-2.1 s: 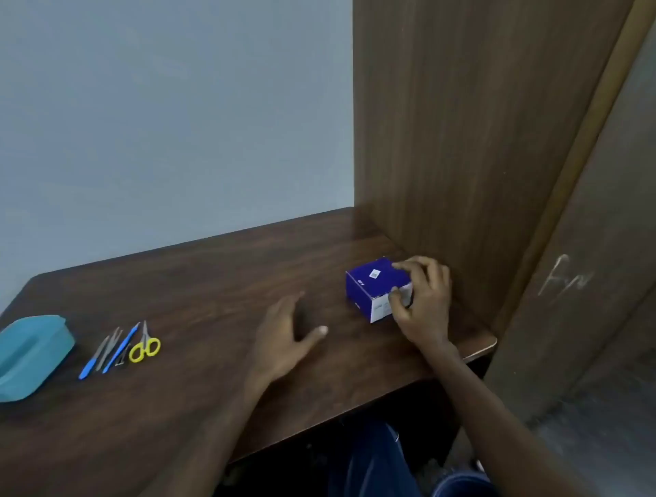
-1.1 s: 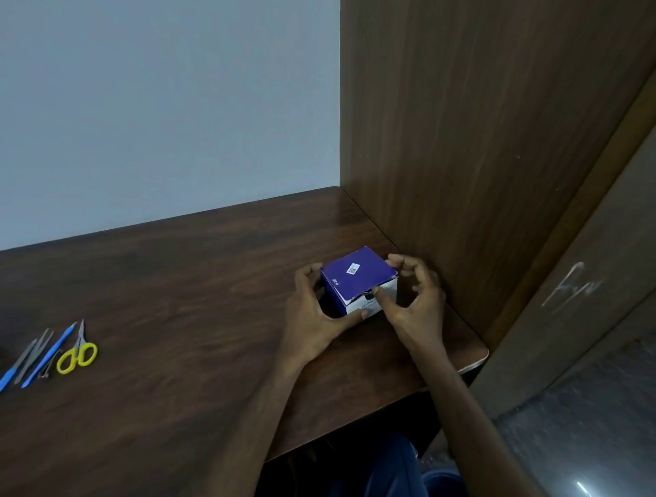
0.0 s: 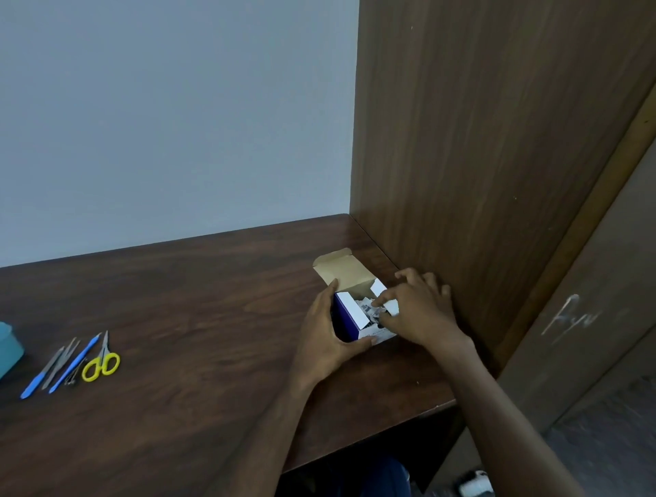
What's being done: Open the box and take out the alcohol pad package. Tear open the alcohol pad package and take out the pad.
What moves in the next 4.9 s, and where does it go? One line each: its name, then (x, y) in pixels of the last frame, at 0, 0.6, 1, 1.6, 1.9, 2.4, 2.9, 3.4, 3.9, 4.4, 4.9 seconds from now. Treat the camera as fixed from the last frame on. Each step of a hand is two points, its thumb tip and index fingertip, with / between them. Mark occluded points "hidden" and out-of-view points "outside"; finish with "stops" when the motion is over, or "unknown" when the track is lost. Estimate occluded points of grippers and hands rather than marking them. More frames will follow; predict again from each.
purple and white cardboard box: (361, 314) (364, 315) (373, 312) (372, 311) (370, 311) (371, 309) (378, 309) stops
white alcohol pad packet: hidden (385, 278) (428, 294) (416, 301) (413, 306) (422, 298) (311, 316) (223, 285) (216, 295) (219, 302) (214, 295)
left hand: (381, 340)/(338, 279) (381, 341)/(341, 278) (378, 340)/(342, 295) (378, 340)/(340, 287) (378, 341)/(340, 287) (371, 330)/(361, 308) (252, 315)/(243, 284) (213, 304)/(184, 263) (218, 303)/(215, 276) (224, 310)/(223, 285) (218, 304)/(216, 282)
right hand: (376, 314)/(372, 299) (394, 284)/(391, 277) (432, 298)/(430, 301) (411, 306)/(417, 302) (406, 310)/(416, 304) (423, 302)/(426, 300) (320, 316)/(318, 312) (229, 280)/(231, 281) (226, 288)/(218, 279) (224, 289)/(217, 280) (223, 288)/(218, 275)

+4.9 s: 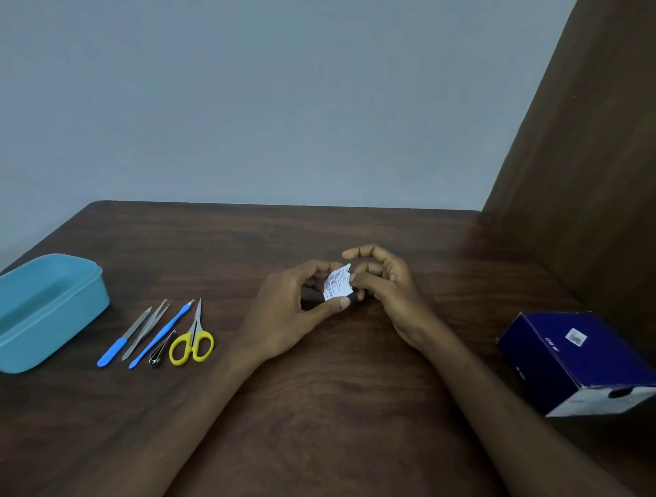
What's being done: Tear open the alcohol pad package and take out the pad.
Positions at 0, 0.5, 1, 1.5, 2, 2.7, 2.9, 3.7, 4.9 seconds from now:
white alcohol pad packet: (338, 284) (331, 288) (326, 286) (325, 287) (334, 286) (325, 282) (327, 282) (331, 285) (403, 279)
left hand: (346, 298)/(345, 267) (339, 300)/(340, 270) (338, 296)/(333, 267) (338, 296)/(333, 272) (329, 279)/(338, 270) (318, 273)/(324, 265) (324, 276)/(329, 266) (321, 279)/(327, 267) (386, 276)/(391, 267)
right hand: (351, 277)/(344, 258) (344, 281)/(344, 261) (342, 283)/(345, 258) (339, 285)/(342, 258) (349, 282)/(354, 256) (343, 282)/(341, 282) (330, 283)/(338, 283) (326, 286)/(332, 282) (434, 227)/(437, 227)

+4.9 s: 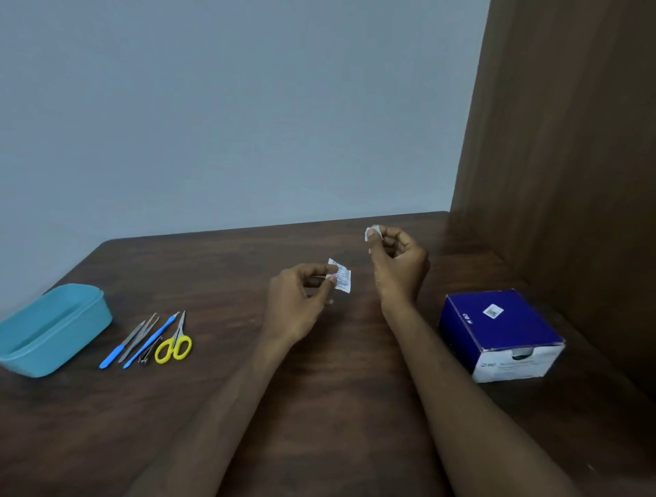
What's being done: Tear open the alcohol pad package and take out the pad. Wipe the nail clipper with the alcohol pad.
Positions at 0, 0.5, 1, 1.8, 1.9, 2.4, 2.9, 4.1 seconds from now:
white alcohol pad packet: (339, 276) (357, 281) stops
small white alcohol pad: (373, 233) (378, 231) (306, 263) (266, 310) (266, 311) (266, 312) (268, 310) (299, 281)
metal nail clipper: (148, 354) (148, 354) hidden hidden hidden (137, 360) (137, 359) (285, 292)
left hand: (332, 276)/(336, 268) (358, 289)/(351, 261) (212, 320)/(209, 312) (135, 342)/(130, 343) (134, 341)/(128, 342) (148, 352)/(137, 348) (146, 353)/(138, 352) (268, 298)/(280, 289)
right hand: (371, 230)/(374, 230) (378, 228)/(380, 228) (305, 260)/(308, 263) (265, 311)/(265, 312) (265, 312)/(265, 312) (265, 310)/(267, 312) (265, 309)/(268, 311) (300, 281)/(297, 282)

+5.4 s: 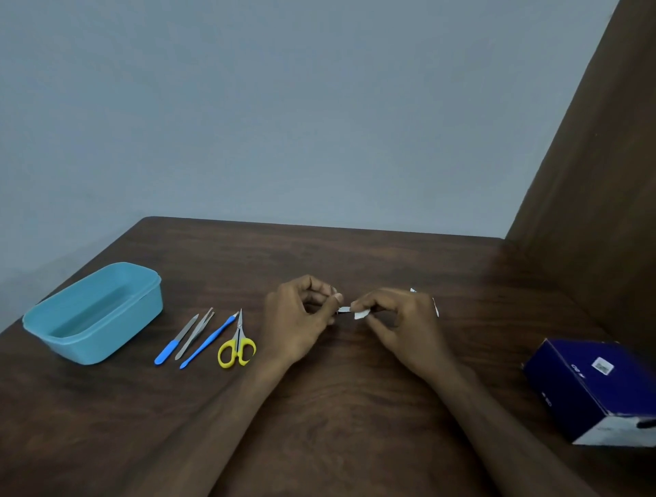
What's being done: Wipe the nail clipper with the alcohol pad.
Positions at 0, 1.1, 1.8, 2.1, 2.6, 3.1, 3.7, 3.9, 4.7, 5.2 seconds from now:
small white alcohol pad: (361, 314) (357, 320) (359, 299) (360, 294) (356, 296) (360, 293) (357, 293) (364, 295) (358, 303) (356, 296)
metal nail clipper: (344, 309) (345, 320) (348, 305) (349, 304) (345, 305) (347, 303) (347, 300) (351, 297) (349, 298) (354, 303)
left hand: (337, 298)/(332, 299) (338, 301)/(337, 303) (340, 294)/(336, 304) (339, 294)/(336, 302) (341, 293)/(338, 301) (339, 292)/(336, 303) (341, 290)/(339, 298) (338, 287)/(334, 294) (336, 284)/(335, 288) (342, 288)/(339, 293)
right hand: (372, 314)/(361, 308) (356, 322)/(347, 314) (361, 304)/(357, 298) (363, 296)/(360, 293) (355, 305)/(351, 303) (358, 301)/(355, 300) (356, 305)/(353, 302) (368, 295)/(365, 293) (361, 304)/(358, 302) (361, 298)/(359, 296)

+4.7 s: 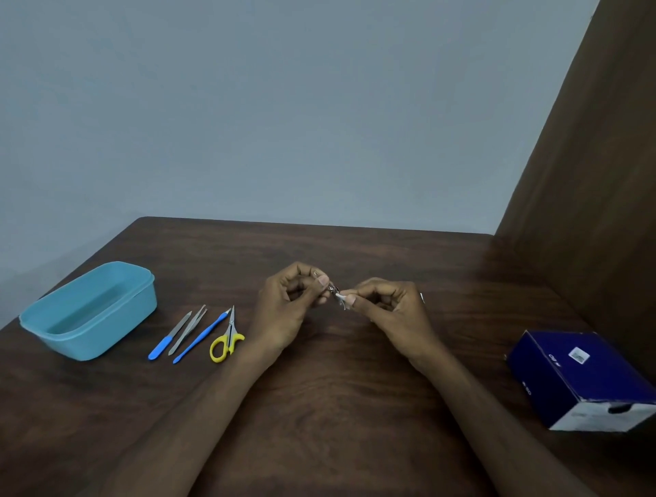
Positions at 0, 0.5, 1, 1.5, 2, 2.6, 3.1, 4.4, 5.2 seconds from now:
small white alcohol pad: (345, 298) (344, 292) (343, 292) (343, 298) (348, 293) (389, 263) (354, 291) (349, 293) (348, 290)
metal nail clipper: (337, 294) (342, 299) (342, 298) (343, 304) (336, 299) (351, 297) (343, 294) stops
left hand: (325, 281)/(324, 285) (330, 284)/(328, 289) (329, 284)/(327, 288) (331, 287)/(326, 293) (325, 285)/(327, 289) (336, 292)/(340, 297) (335, 287)/(339, 292) stops
right hand: (348, 299)/(346, 297) (349, 294)/(347, 292) (347, 295)/(344, 292) (349, 297)/(346, 302) (353, 290)/(350, 291) (392, 262)/(393, 261) (361, 289)/(358, 285) (357, 296)/(354, 292) (354, 291)/(353, 290)

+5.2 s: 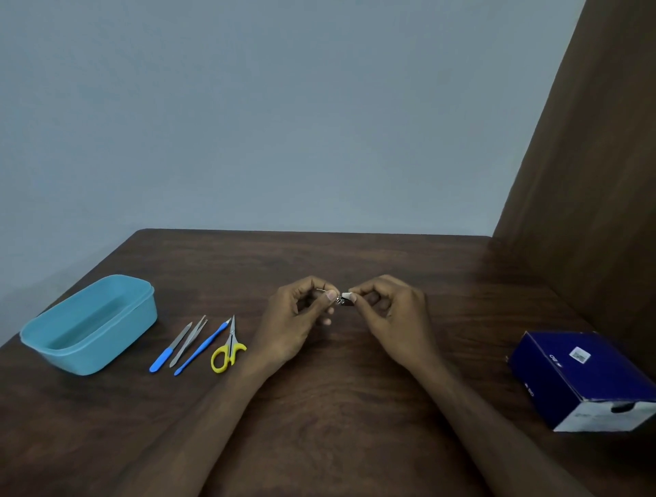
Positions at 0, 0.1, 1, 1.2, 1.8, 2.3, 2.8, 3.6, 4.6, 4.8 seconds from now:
small white alcohol pad: (347, 296) (345, 295) (350, 290) (347, 285) (344, 291) (349, 294) (346, 294) (359, 284) (348, 285) (351, 283)
metal nail clipper: (340, 299) (340, 299) (338, 286) (336, 287) (336, 296) (349, 304) (342, 295) (361, 280) (350, 284) (352, 283)
left hand: (333, 293)/(337, 298) (334, 293)/(337, 298) (326, 287)/(331, 286) (327, 289)/(332, 287) (331, 295)/(335, 298) (341, 299)/(341, 294) (339, 295)/(332, 271) (340, 301)/(336, 281) (345, 301)/(332, 292) (346, 300)/(333, 293)
right hand: (354, 297)/(353, 296) (351, 295)/(350, 294) (358, 295)/(353, 291) (352, 295)/(350, 290) (349, 303)/(342, 296) (350, 294)/(351, 301) (341, 306)/(350, 296) (349, 291)/(360, 288) (340, 295)/(353, 297) (340, 290)/(349, 290)

